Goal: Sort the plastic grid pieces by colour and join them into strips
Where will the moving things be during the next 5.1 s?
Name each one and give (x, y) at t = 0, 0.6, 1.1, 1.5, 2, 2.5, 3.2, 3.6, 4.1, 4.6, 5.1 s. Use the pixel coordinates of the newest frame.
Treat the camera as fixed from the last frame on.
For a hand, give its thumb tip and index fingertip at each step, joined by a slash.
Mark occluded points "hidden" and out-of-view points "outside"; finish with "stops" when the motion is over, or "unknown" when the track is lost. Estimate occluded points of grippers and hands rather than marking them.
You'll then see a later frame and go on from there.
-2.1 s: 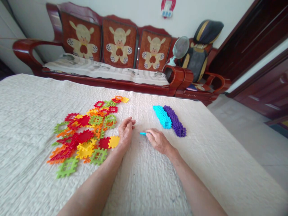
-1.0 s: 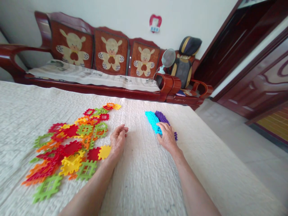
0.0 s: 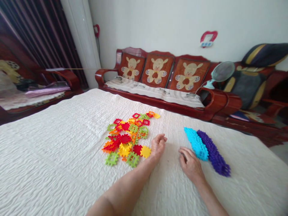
red open-frame grid piece: (136, 116) (136, 116) (136, 116) (136, 116) (136, 116) (136, 115) (150, 114) hidden hidden hidden hidden
red open-frame grid piece: (146, 122) (146, 122) (146, 122) (146, 122) (146, 122) (146, 122) (146, 122) (146, 122) (146, 122) (160, 123) (166, 125)
solid red grid piece: (126, 126) (126, 126) (126, 126) (126, 126) (135, 128) hidden hidden hidden hidden hidden hidden
solid red grid piece: (125, 139) (125, 139) (125, 139) (125, 139) (130, 141) (133, 143) stops
left hand: (164, 140)/(165, 135) (166, 146)/(168, 142) (133, 115)/(135, 114) (120, 117)/(121, 117) (135, 121)/(137, 120) (135, 118)/(138, 113) (151, 117)/(152, 115) (152, 117)/(152, 115) (151, 115)/(152, 115) (156, 126)/(158, 121) (161, 128)/(163, 126)
right hand: (182, 155)/(179, 151) (183, 154)/(179, 151) (184, 152)/(181, 152) (184, 153)/(180, 150) (184, 153)/(181, 150) (184, 153)/(180, 150) (189, 152)/(185, 149) (188, 152)/(183, 149) stops

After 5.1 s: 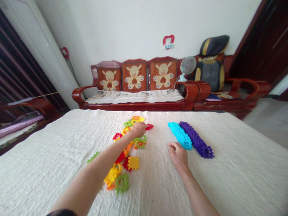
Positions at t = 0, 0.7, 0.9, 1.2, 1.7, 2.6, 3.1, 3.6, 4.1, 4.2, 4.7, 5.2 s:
solid red grid piece: hidden hidden hidden hidden (121, 139) (121, 141) (133, 131) (146, 136) (146, 136) (146, 136) (146, 136) hidden
left hand: (145, 130)/(148, 128) (134, 135)/(135, 131) (137, 134)/(136, 129) (138, 131)/(139, 127) (131, 129)/(131, 125) (120, 145)/(122, 137) (132, 137)/(133, 129) (114, 129)/(116, 126) (115, 137)/(115, 137) (115, 137)/(116, 135) (114, 137)/(113, 136) (136, 127)/(137, 124)

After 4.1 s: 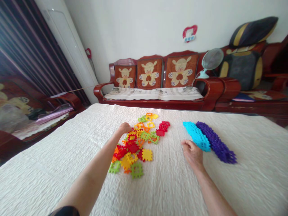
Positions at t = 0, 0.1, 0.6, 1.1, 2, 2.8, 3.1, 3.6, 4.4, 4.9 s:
solid red grid piece: (133, 148) (133, 148) (133, 148) (133, 148) (133, 148) (133, 148) (133, 148) (134, 147) (134, 146) (137, 134)
left hand: (131, 130)/(130, 130) (131, 131)/(131, 129) (129, 130)/(129, 129) (150, 123)/(151, 120) (139, 124)/(138, 126) (141, 123)/(141, 125) (132, 140)/(132, 133) (136, 153)/(137, 140) (135, 149)/(137, 143) (139, 137)/(139, 137)
right hand: (185, 143)/(182, 143) (185, 144)/(182, 143) (184, 143)/(182, 143) (185, 144)/(182, 143) (184, 143)/(181, 143) (184, 144)/(181, 143) (184, 144)/(181, 143) (185, 160)/(181, 154) (185, 162)/(182, 159) (186, 163)/(182, 159)

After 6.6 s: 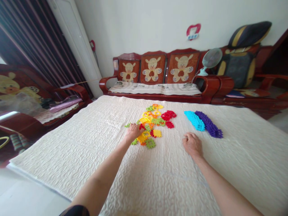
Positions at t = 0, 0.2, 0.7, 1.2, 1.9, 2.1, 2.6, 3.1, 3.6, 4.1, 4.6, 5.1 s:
solid red grid piece: (152, 133) (152, 133) (152, 133) (152, 133) (152, 134) (152, 132) (155, 126) (160, 126) (162, 130) (175, 124) stops
left hand: (144, 129)/(140, 129) (143, 130)/(140, 130) (141, 126)/(141, 126) (165, 118)/(164, 120) (147, 140)/(149, 135) (144, 143)/(147, 136) (145, 144)/(148, 141) (145, 142)/(147, 137) (139, 128)/(140, 131) (150, 135)/(150, 133) (166, 127)/(163, 117) (163, 130)/(162, 120)
right hand: (187, 138)/(184, 136) (187, 138)/(184, 136) (162, 134)/(159, 129) (163, 122)/(163, 121) (153, 136)/(153, 130) (151, 136)/(153, 128) (154, 129)/(155, 121) (160, 126)/(161, 123) (163, 128)/(163, 127) (177, 129)/(179, 125) (177, 132)/(176, 128) (177, 132)/(174, 129)

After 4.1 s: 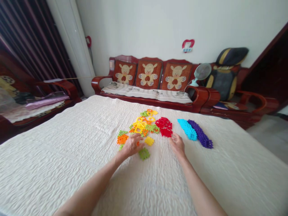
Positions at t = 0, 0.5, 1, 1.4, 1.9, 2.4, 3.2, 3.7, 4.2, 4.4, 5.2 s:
left hand: (143, 144)/(143, 140) (159, 134)/(157, 123) (156, 137)/(156, 127) (157, 139)/(157, 138) (154, 141)/(156, 138) (162, 125)/(161, 121) (170, 130)/(168, 129) (169, 125)/(169, 124) (167, 123)/(167, 121) (165, 122)/(165, 119) (166, 123)/(168, 117)
right hand: (170, 137)/(172, 133) (171, 141)/(169, 136) (170, 141)/(168, 137) (170, 141)/(167, 137) (170, 141)/(167, 138) (176, 137)/(173, 134) (172, 125)/(172, 126) (174, 122)/(173, 121) (171, 123)/(168, 119) (170, 124)/(167, 120) (170, 124)/(165, 119)

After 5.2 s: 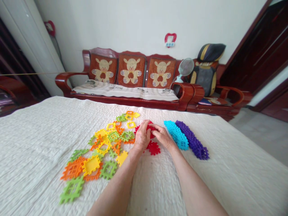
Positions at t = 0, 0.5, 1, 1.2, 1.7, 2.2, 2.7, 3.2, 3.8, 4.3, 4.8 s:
left hand: (148, 129)/(150, 121) (151, 128)/(152, 126) (146, 127)/(149, 128) (147, 127)/(149, 129) (136, 123)/(139, 126) (128, 123)/(127, 119) (126, 124)/(127, 119) (128, 124)/(129, 119) (135, 125)/(137, 120) (138, 127)/(142, 123) (139, 126)/(143, 123)
right hand: (154, 131)/(147, 125) (151, 130)/(149, 122) (154, 132)/(150, 121) (152, 133)/(146, 123) (156, 138)/(151, 127) (139, 125)/(139, 122) (141, 134)/(139, 132) (142, 149)/(146, 148) (160, 135)/(159, 136) (170, 140)/(165, 138) (167, 154)/(161, 149)

